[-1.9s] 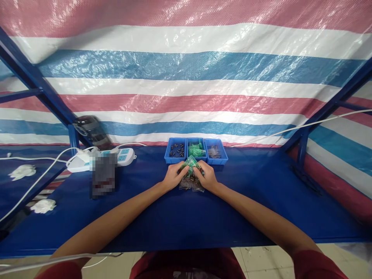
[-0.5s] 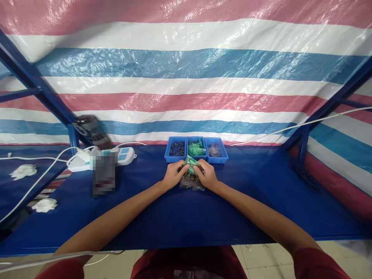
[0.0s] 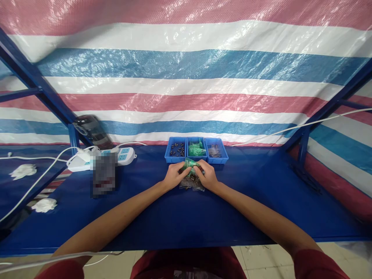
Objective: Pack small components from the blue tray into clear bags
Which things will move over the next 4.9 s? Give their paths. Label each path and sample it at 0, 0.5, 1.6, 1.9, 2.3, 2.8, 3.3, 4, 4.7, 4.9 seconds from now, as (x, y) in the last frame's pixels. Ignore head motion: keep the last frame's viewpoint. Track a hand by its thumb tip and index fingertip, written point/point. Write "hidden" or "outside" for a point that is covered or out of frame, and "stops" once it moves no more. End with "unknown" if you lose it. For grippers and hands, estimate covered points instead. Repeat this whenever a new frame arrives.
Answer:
left hand: (191, 168)/(186, 173) (189, 167)/(187, 174) (190, 167)/(189, 170) (191, 168)/(191, 166) (191, 167)/(191, 168) (191, 168)/(192, 167) (191, 169)/(191, 168) (190, 169)/(192, 168) (189, 168)/(190, 163) (189, 167)/(187, 172)

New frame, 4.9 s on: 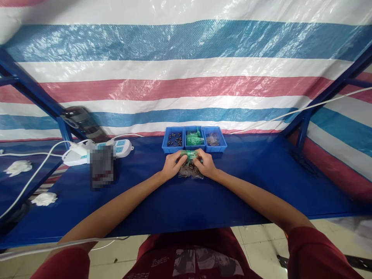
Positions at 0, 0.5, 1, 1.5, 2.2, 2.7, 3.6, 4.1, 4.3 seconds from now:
small green plastic bag: (189, 155) (190, 153) (188, 153) (187, 154) (193, 139) stops
small green plastic bag: hidden hidden hidden hidden (205, 168) (205, 168) (203, 163) (196, 155) (191, 154)
left hand: (186, 157)/(185, 162) (188, 158)/(189, 160) (186, 155)/(186, 157) (186, 155)/(184, 161) (185, 154)/(183, 146) (185, 154)/(183, 146) (185, 154)/(184, 147) (185, 154)/(185, 147) (187, 156)/(188, 151)
right hand: (193, 159)/(195, 159) (194, 156)/(196, 159) (193, 156)/(194, 158) (192, 158)/(191, 158) (197, 143)/(197, 137) (199, 163)/(200, 161) (207, 168)/(207, 165) (203, 155)/(199, 157) (195, 153)/(193, 154)

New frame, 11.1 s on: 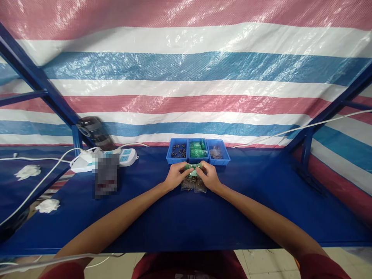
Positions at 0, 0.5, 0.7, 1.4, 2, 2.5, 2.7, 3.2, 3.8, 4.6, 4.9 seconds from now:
left hand: (193, 170)/(190, 173) (193, 170)/(190, 177) (192, 169)/(192, 171) (192, 169)/(191, 169) (192, 170)/(191, 171) (192, 171)/(192, 171) (192, 171)/(192, 171) (192, 171)/(194, 164) (192, 171)/(193, 168) stops

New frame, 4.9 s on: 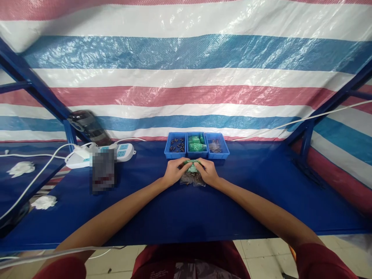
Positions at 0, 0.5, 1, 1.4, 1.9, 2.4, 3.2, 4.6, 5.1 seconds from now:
left hand: (191, 164)/(191, 163) (190, 165)/(191, 163) (188, 163)/(191, 161) (187, 164)/(190, 162) (187, 163)/(190, 161) (187, 164)/(190, 162) (186, 164)/(190, 162) (185, 164)/(190, 162) (187, 164)/(186, 153)
right hand: (195, 163)/(193, 168) (195, 163)/(193, 167) (195, 162)/(192, 163) (195, 164)/(191, 162) (193, 165)/(193, 166) (194, 165)/(194, 165) (196, 164)/(192, 163) (196, 163)/(192, 161) (197, 161)/(202, 170)

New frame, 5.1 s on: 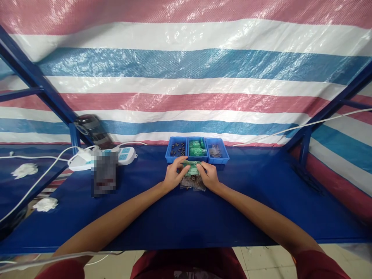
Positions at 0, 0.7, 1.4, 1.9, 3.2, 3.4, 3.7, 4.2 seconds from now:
small green plastic bag: (193, 167) (191, 163) (193, 165) (193, 163) (196, 147) stops
right hand: (198, 165)/(203, 174) (203, 163)/(199, 158) (196, 167)/(197, 170) (197, 165)/(201, 171) (200, 146)/(196, 146) (199, 149)/(196, 151) (200, 150)/(197, 152) (199, 179)/(202, 177)

